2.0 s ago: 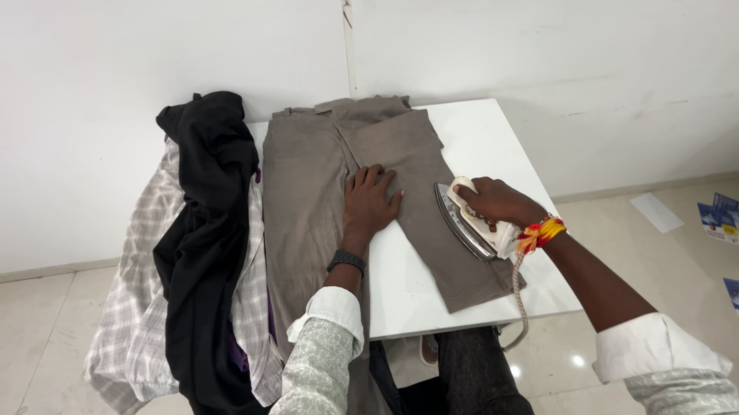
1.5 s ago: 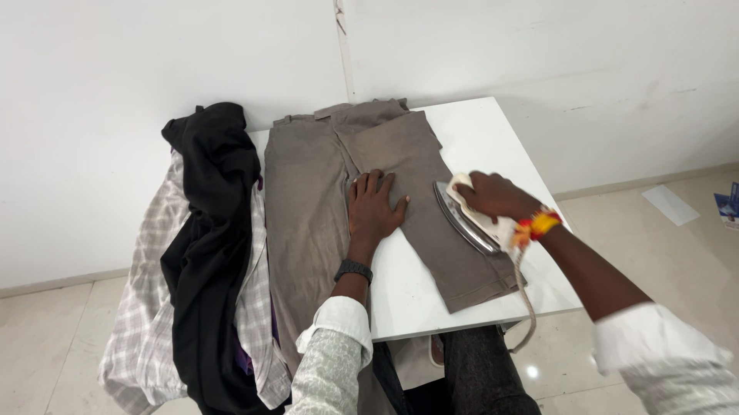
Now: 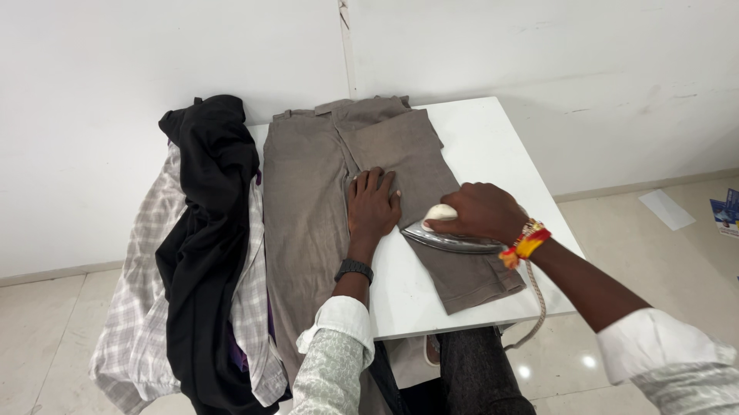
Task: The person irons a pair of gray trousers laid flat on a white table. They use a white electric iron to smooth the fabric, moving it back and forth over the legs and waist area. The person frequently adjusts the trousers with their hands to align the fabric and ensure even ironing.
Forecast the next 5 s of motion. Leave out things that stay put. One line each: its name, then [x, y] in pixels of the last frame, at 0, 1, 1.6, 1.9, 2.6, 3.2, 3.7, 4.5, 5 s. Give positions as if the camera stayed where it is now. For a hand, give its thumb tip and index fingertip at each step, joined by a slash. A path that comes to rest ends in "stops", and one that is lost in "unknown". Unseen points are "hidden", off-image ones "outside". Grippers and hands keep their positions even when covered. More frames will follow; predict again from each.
white electric iron: [457, 234] [465, 249] [469, 273] [488, 278] [474, 283] [466, 259] [510, 283] [441, 235] [427, 226]
left hand: [396, 194]/[391, 173] [408, 209]/[399, 184] [415, 219]/[405, 192] [415, 218]/[405, 192] [414, 219]/[404, 191] [398, 211]/[403, 192] [400, 228]/[404, 209] [419, 273]/[420, 266] [420, 277]/[422, 272]
right hand: [427, 231]/[448, 218] [443, 251]/[461, 235] [455, 284]/[471, 261] [474, 286]/[495, 265] [466, 294]/[480, 267] [437, 251]/[468, 244] [476, 261]/[505, 272] [413, 204]/[428, 219] [403, 197]/[414, 211]

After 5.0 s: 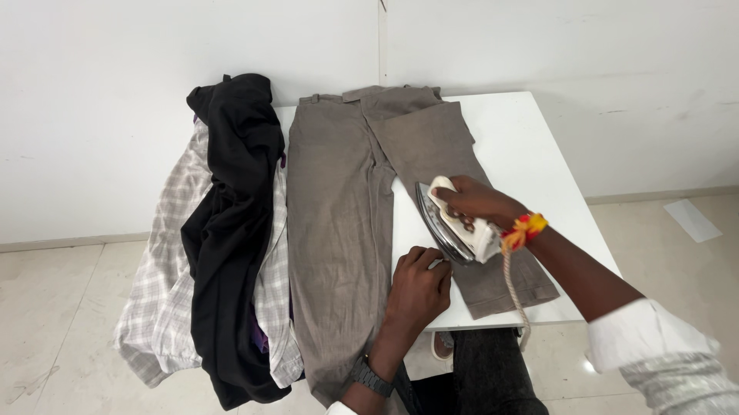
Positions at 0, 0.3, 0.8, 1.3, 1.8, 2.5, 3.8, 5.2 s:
white electric iron: [456, 222] [449, 220] [446, 213] [468, 201] [481, 198] [500, 196] [488, 262] [508, 312]
left hand: [447, 274]/[449, 269] [445, 275]/[448, 271] [444, 276]/[446, 271] [453, 234]/[425, 192] [453, 236]/[422, 191] [452, 236]/[422, 191] [426, 215]/[425, 192] [426, 213]/[426, 192]
right hand: [434, 191]/[443, 207] [429, 189]/[439, 204] [424, 184]/[432, 199] [446, 169]/[457, 186] [461, 165]/[475, 180] [485, 164]/[496, 181] [461, 230]/[466, 243] [481, 283]/[480, 286]

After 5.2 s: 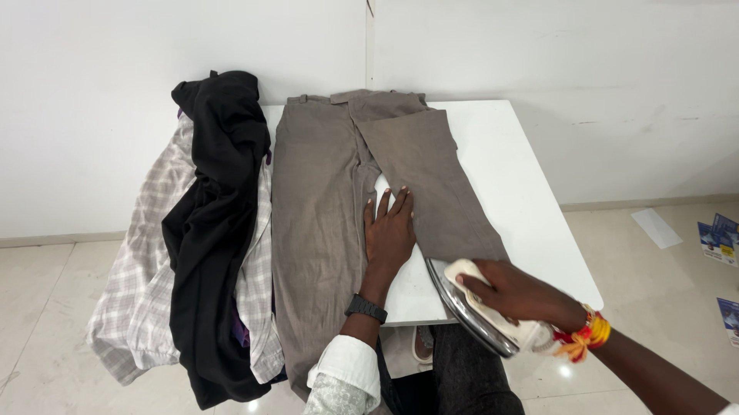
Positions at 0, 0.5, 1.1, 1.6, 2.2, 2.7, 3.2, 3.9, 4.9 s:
white electric iron: [485, 309] [512, 262] [514, 258] [510, 247] [536, 210] [520, 202] [520, 202] [531, 176] [526, 148]
gray trousers: [361, 189] [361, 189] [361, 189] [361, 189] [361, 189] [361, 178] [364, 177] [366, 179] [394, 174]
left hand: [408, 214]/[408, 194] [411, 214]/[409, 193] [409, 213]/[407, 193] [410, 215]/[409, 194] [405, 216]/[404, 195] [436, 242]/[438, 221] [319, 156]/[311, 144] [330, 163]/[320, 146] [353, 163]/[343, 145]
right hand: [459, 280]/[458, 284] [494, 226]/[498, 243] [494, 220]/[505, 238] [492, 213]/[508, 231] [521, 173]/[532, 196] [472, 129]/[495, 135] [430, 122]/[446, 125] [521, 156]/[534, 153] [458, 121]/[472, 105]

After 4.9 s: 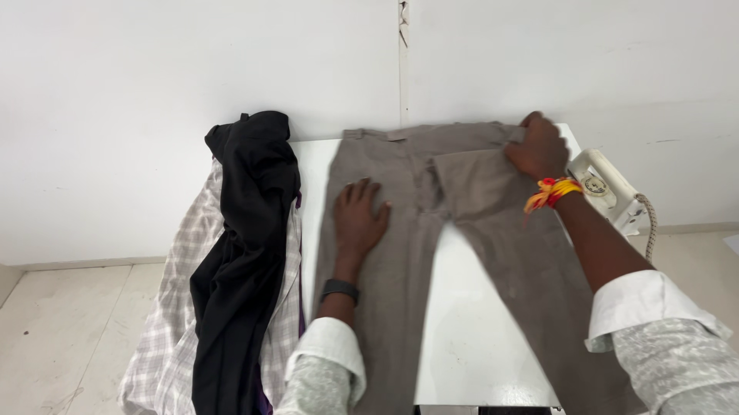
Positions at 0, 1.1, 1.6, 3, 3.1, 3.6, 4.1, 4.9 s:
gray trousers: [433, 219] [451, 225] [450, 243] [450, 243] [450, 243] [450, 243] [454, 224] [468, 253]
left hand: [387, 204]/[376, 184] [381, 189]/[379, 172] [380, 190]/[377, 172] [381, 193]/[374, 168] [381, 194]/[372, 168] [403, 229]/[390, 198] [372, 140]/[362, 148] [437, 201]/[424, 170]
right hand: [508, 150]/[526, 130] [543, 405]/[543, 352] [540, 299]/[539, 274] [453, 239]/[445, 199] [455, 237]/[449, 198] [442, 270]/[436, 230] [441, 267]/[436, 226] [442, 266]/[440, 222]

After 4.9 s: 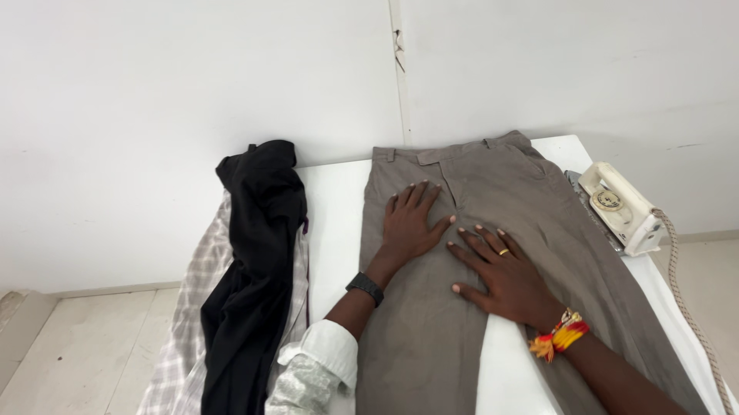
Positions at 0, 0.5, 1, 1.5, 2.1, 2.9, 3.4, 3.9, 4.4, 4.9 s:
white electric iron: [615, 210] [615, 210] [615, 210] [627, 212] [579, 266] [411, 241] stops
gray trousers: [460, 256] [460, 256] [460, 256] [460, 256] [460, 256] [460, 256] [460, 256] [460, 256] [460, 256] [486, 263]
left hand: [448, 219]/[433, 188] [435, 255]/[414, 216] [401, 269]/[380, 233] [400, 264]/[378, 232] [367, 258]/[369, 239] [366, 223]/[371, 209] [373, 223]/[372, 212] stops
right hand: [454, 288]/[450, 242] [459, 288]/[454, 243] [479, 291]/[464, 245] [636, 192]/[637, 195] [591, 234]/[574, 242] [389, 208]/[398, 213] [567, 346]/[580, 345] outside/[635, 407] [524, 359]/[538, 362] [628, 309]/[622, 275]

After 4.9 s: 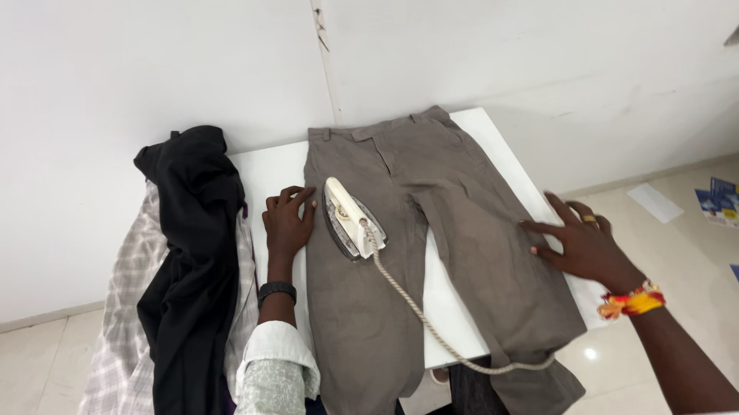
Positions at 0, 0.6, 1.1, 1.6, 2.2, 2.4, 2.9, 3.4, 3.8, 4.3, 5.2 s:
white electric iron: [352, 220] [352, 220] [352, 220] [353, 209] [336, 191] [336, 198] [330, 216] [343, 220] [363, 213] [339, 242] [355, 254]
left hand: [314, 203]/[313, 189] [313, 202]/[313, 189] [312, 200]/[316, 190] [309, 194]/[312, 192] [301, 194]/[310, 180] [300, 193]/[309, 180] [297, 193]/[310, 179] [310, 192]/[309, 179] [314, 195]/[310, 181] [306, 194]/[311, 181] [321, 219]/[321, 199]
right hand: [532, 245]/[525, 219] [446, 167]/[439, 142] [388, 174]/[399, 171] [334, 183]/[339, 186] [313, 160]/[322, 173] [312, 167]/[321, 180] [305, 184]/[312, 199] [319, 188]/[326, 201] [342, 183]/[348, 193] [308, 212]/[318, 222] [324, 223]/[334, 233]

